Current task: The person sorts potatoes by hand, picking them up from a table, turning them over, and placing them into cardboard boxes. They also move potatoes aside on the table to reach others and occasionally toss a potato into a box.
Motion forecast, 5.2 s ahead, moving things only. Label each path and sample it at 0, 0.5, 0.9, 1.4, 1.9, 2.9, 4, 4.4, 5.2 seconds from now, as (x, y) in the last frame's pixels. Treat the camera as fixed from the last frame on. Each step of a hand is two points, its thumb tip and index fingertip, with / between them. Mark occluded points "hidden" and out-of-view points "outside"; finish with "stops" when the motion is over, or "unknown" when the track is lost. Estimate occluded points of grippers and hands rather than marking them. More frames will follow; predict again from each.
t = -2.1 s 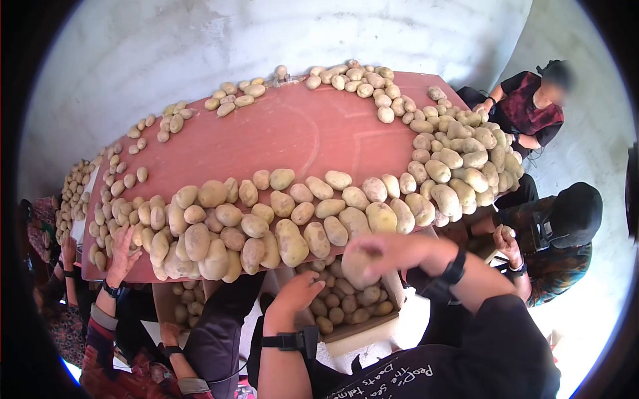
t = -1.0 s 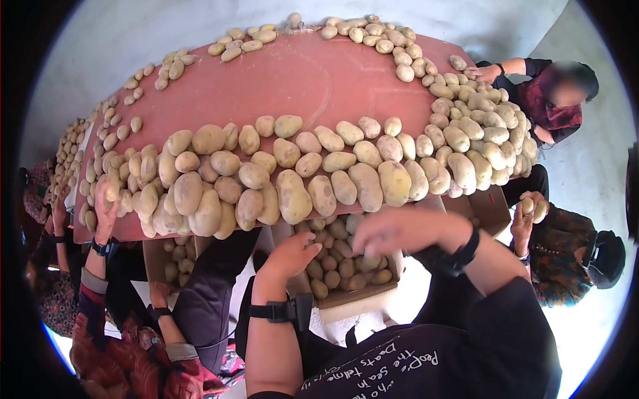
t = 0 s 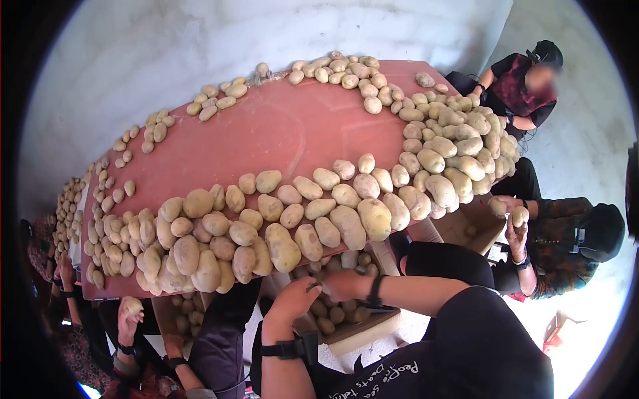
oblong tan potato: hidden (392, 146) (379, 156) stops
pale oval potato: hidden hidden hidden hidden hidden (319, 223) (251, 196) stops
right hand: (332, 297)/(329, 287) (391, 153)/(387, 138) (376, 157)/(373, 156) (354, 279)/(353, 273) (335, 255)/(333, 249) (313, 228)/(314, 209) (350, 275)/(350, 270) (331, 253)/(332, 247) (257, 231)/(260, 207)

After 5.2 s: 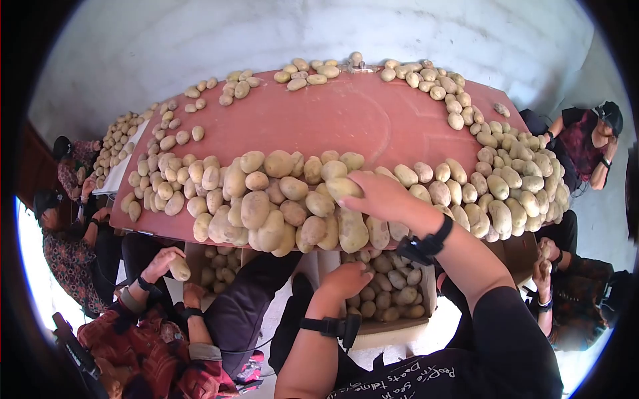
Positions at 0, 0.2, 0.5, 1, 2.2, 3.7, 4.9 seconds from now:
yellowish oval potato: (342, 188) (316, 172) (312, 178) stops
brownish oval potato: hidden hidden hidden hidden hidden (358, 210) (347, 194)
left hand: (370, 275)/(362, 271) (370, 273)/(362, 269) (364, 273)/(358, 269) (364, 276)/(357, 272) (367, 281)/(361, 270) (358, 261)/(351, 240) (358, 273)/(351, 264)
right hand: (344, 204)/(349, 183) (320, 183)/(326, 169) (352, 245)/(353, 245) (373, 275)/(372, 269) (362, 284)/(367, 275) (358, 217)/(363, 195) (390, 287)/(388, 279)

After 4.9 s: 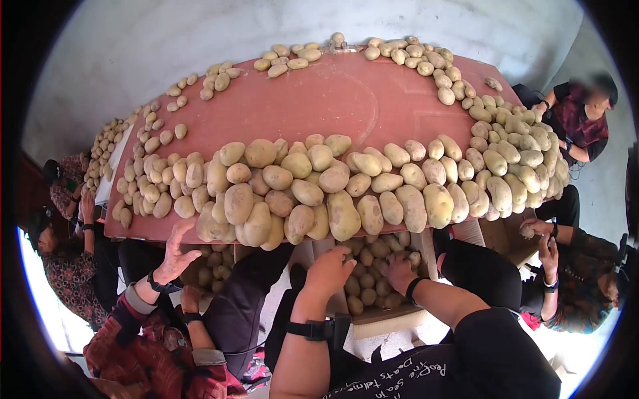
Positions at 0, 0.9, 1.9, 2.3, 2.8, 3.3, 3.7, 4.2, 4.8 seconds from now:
large yellowish potato: hidden hidden (373, 275) (347, 199) stops
pinkish brown potato: hidden hidden hidden hidden hidden hidden hidden (379, 288) (362, 249)
left hand: (353, 262)/(345, 252) (353, 265)/(345, 255) (348, 264)/(339, 253) (344, 253)/(343, 248) (250, 258)/(255, 209) (209, 262)/(222, 209) (194, 269)/(199, 215) (269, 263)/(273, 203) (375, 273)/(373, 231)
right hand: (390, 272)/(387, 264) (376, 207)/(375, 181) (376, 293)/(363, 267) (352, 218)/(354, 185) (378, 276)/(370, 272) (374, 293)/(366, 289) (376, 290)/(367, 290) (387, 298)/(378, 279) (417, 249)/(396, 222)

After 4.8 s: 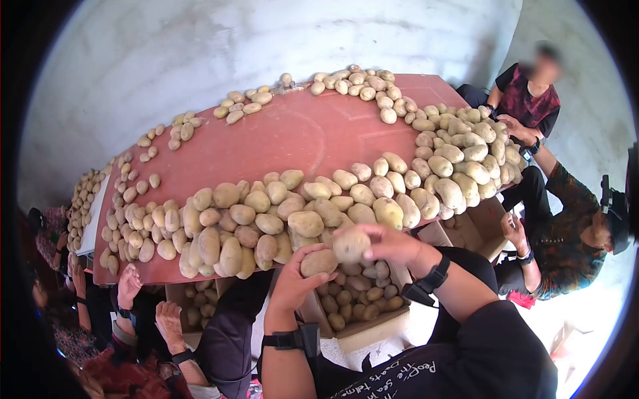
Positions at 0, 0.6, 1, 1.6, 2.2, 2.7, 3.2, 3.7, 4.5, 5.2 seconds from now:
pinkish brown potato: (319, 263) (320, 263) (356, 220) (352, 206) stops
round pale potato: (350, 244) (344, 188) stops
small tan potato: hidden hidden hidden hidden (367, 289) (289, 176) (295, 187) (295, 187) (295, 187) hidden
round tan potato: hidden hidden hidden hidden hidden hidden hidden hidden (346, 278) (267, 193)
large oblong potato: hidden hidden hidden hidden hidden hidden hidden hidden (345, 264) (284, 250)
left hand: (332, 280)/(325, 246) (308, 284)/(313, 236) (320, 282)/(322, 241) (311, 274)/(317, 256) (331, 270)/(338, 265) (331, 269)/(336, 265) (316, 274)/(319, 269) (318, 272)/(321, 269) (346, 288)/(335, 261) (264, 250)/(273, 227)
right hand: (362, 253)/(343, 235) (344, 234)/(339, 205) (355, 232)/(361, 205) (365, 276)/(359, 270) (375, 293)/(360, 282) (288, 179)/(293, 167) (321, 286)/(328, 282) (339, 269)/(334, 257) (348, 290)/(341, 257) (281, 214)/(262, 204)

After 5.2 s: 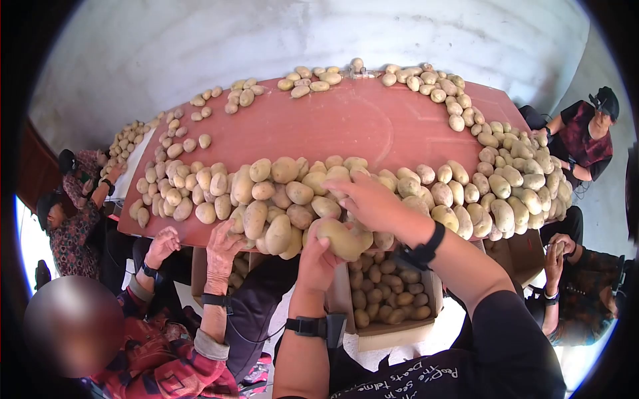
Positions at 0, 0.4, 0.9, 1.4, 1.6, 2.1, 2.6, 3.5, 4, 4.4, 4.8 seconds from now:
round tan potato: (337, 178) (362, 176) (362, 176) hidden hidden hidden hidden hidden hidden hidden hidden
large oblong potato: (339, 239) (351, 231) (373, 190) stops
left hand: (325, 238)/(335, 214) (341, 244)/(336, 211) (354, 238)/(346, 210) (359, 241)/(353, 212) (348, 243)/(340, 219) (328, 326)/(332, 306) (337, 309)/(345, 291) (347, 241)/(331, 228) (354, 245)/(340, 233) (348, 247)/(341, 230) (364, 263)/(356, 254)
right hand: (346, 203)/(329, 188) (356, 256)/(357, 217) (380, 202)/(380, 176) (392, 287)/(383, 277) (398, 325)/(390, 323) (408, 292)/(408, 288) (394, 286)/(396, 283) (382, 303)/(370, 297) (387, 313)/(379, 310) (387, 325)/(382, 322) (435, 250)/(426, 250)

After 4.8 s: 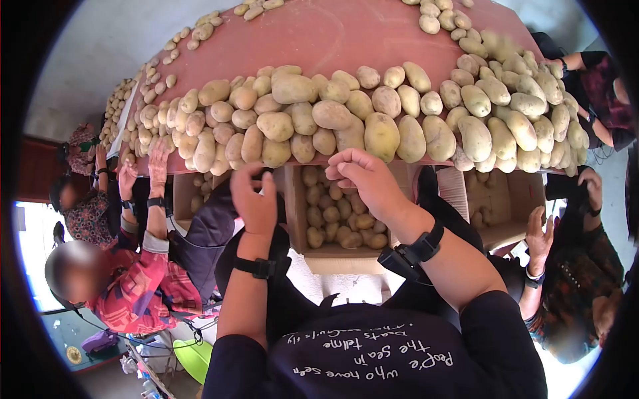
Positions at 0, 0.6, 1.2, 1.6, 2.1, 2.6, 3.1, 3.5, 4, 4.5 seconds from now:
yellow-brown oval potato: hidden hidden hidden hidden (318, 203) (410, 111) stops
left hand: (268, 177)/(259, 168) (362, 203)/(366, 194) (364, 194)/(368, 184) (355, 223)/(358, 213) (311, 185)/(328, 168) (364, 91)/(379, 70) (361, 82)/(372, 77) (466, 387)/(523, 361) outside (408, 302)/(426, 282)
right hand: (338, 167)/(329, 166) (323, 204)/(319, 203) (316, 211)/(315, 209) (323, 218)/(323, 215) (326, 217)/(312, 172) (409, 126)/(425, 89) (411, 125)/(412, 101) (385, 144)/(372, 134) (337, 179)/(322, 177) (303, 134)/(291, 109)

